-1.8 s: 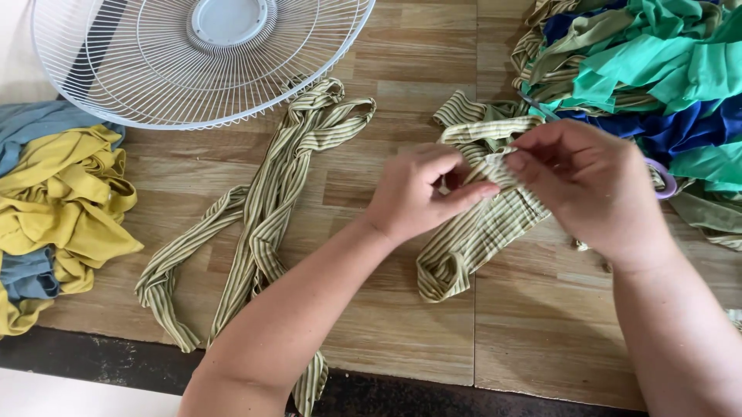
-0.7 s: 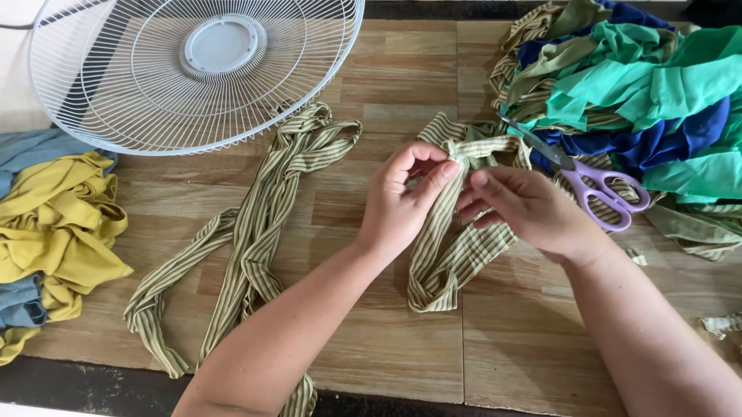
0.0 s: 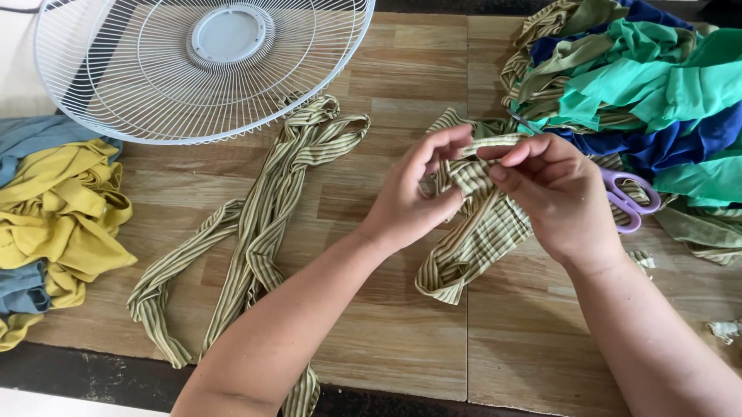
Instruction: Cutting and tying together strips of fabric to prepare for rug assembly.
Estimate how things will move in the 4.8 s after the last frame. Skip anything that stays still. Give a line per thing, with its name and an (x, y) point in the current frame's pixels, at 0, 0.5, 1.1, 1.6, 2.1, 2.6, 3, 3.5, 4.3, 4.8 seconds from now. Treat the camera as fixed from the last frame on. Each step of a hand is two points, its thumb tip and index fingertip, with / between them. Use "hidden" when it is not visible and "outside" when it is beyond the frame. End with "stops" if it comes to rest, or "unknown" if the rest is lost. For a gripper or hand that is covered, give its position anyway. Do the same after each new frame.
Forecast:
green and cream striped fabric strip: (475, 226) (464, 224) (475, 233) (474, 233) (488, 222) (476, 231) (475, 228) (482, 234) (469, 210) (453, 206)
purple-handled scissors: (609, 185) (609, 185) (609, 185) (609, 185) (609, 185) (589, 174) (587, 194) (606, 164) (473, 227) (475, 223)
left hand: (465, 193)/(471, 136) (446, 162)/(451, 144) (460, 195)/(465, 139) (467, 191)/(454, 150) (456, 178)/(493, 156) (458, 167)/(465, 157) (451, 160)/(456, 153) (509, 236)/(510, 175) (421, 138)/(429, 139) (427, 144)/(438, 145)
right hand: (502, 177)/(510, 166) (507, 166)/(497, 174) (505, 174)/(494, 150) (489, 187)/(487, 179) (530, 155)/(538, 140) (622, 207)/(630, 188) (609, 241)/(599, 238) (532, 225)/(547, 204) (477, 286)/(448, 253) (469, 275)/(458, 261)

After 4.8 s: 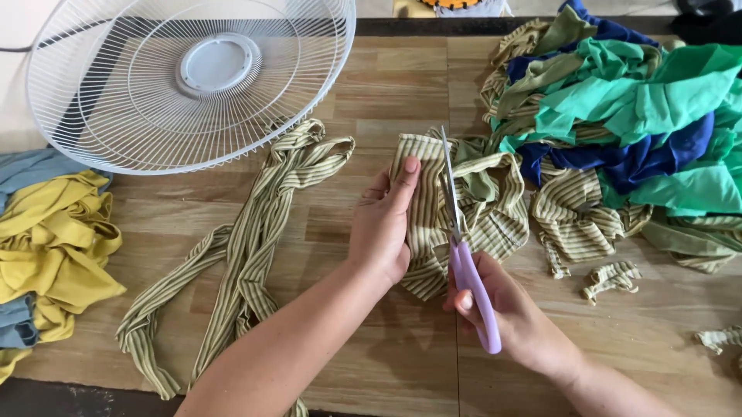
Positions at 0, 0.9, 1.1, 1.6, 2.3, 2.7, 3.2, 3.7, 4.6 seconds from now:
green and cream striped fabric strip: (438, 226) (433, 231) (433, 232) (440, 234) (439, 258) (435, 266) stops
purple-handled scissors: (459, 243) (460, 243) (460, 244) (475, 242) (478, 249) (482, 248) (487, 245) (488, 249) (487, 256)
left hand: (409, 166)/(421, 166) (398, 155)/(409, 152) (396, 151)/(404, 148) (429, 175)/(437, 174) (407, 160)/(410, 169) (420, 180)/(420, 185) (409, 178)/(413, 177) (405, 191)/(408, 181) (405, 232)/(404, 217)
right hand: (458, 295)/(448, 279) (462, 301)/(459, 289) (465, 306)/(459, 298) (472, 290)/(461, 281) (484, 297)/(485, 291) (480, 302)/(494, 291) (498, 290)/(507, 284) (495, 278)/(516, 287) (501, 288)/(518, 280)

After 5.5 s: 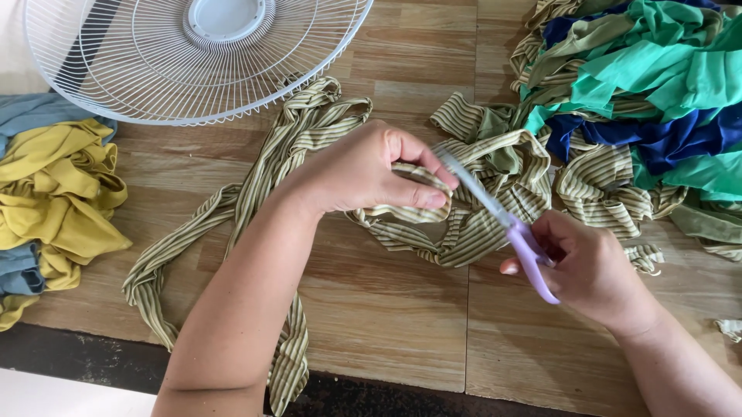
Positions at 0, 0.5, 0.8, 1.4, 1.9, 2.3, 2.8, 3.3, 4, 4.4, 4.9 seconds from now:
green and cream striped fabric strip: (461, 235) (483, 242) (488, 240) (468, 215) (476, 223) (478, 205) (503, 220) (515, 228) (510, 219) (451, 165) (429, 144)
purple-handled scissors: (508, 222) (625, 187) (620, 181) (574, 162) (532, 155) (644, 178) (679, 162) (681, 173) (695, 163) (545, 188) (485, 221)
left hand: (439, 205)/(450, 185) (507, 222)/(510, 199) (512, 233)/(520, 205) (366, 90)/(359, 70) (462, 180)/(470, 185) (531, 246)/(554, 204) (507, 215)/(519, 188) (510, 231)/(518, 195) (524, 244)/(532, 233) (456, 149)/(457, 141) (435, 95)/(415, 116)
right hand: (511, 255)/(526, 255) (529, 246)/(546, 210) (534, 234)/(557, 222) (560, 209)/(588, 183) (525, 202)/(546, 187) (550, 247)/(569, 203) (571, 235)/(586, 201) (575, 244)/(601, 209) (575, 233)/(591, 204) (505, 269)/(512, 239) (490, 284)/(470, 263)

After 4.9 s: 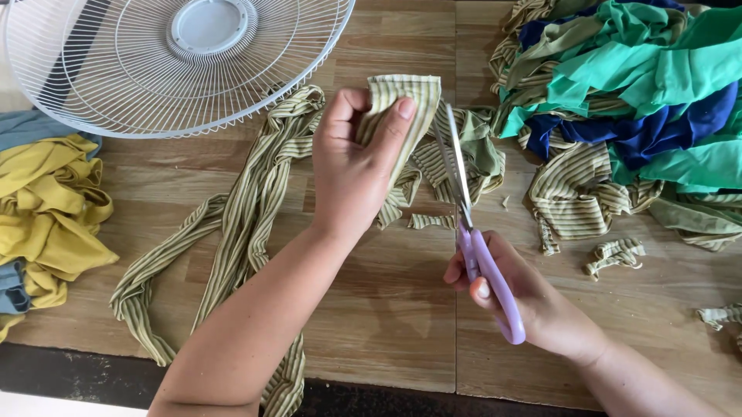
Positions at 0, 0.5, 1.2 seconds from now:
green and cream striped fabric strip: (406, 151) (419, 168) (412, 168)
left hand: (408, 104)/(391, 123) (429, 130)/(418, 113) (406, 115)/(394, 133)

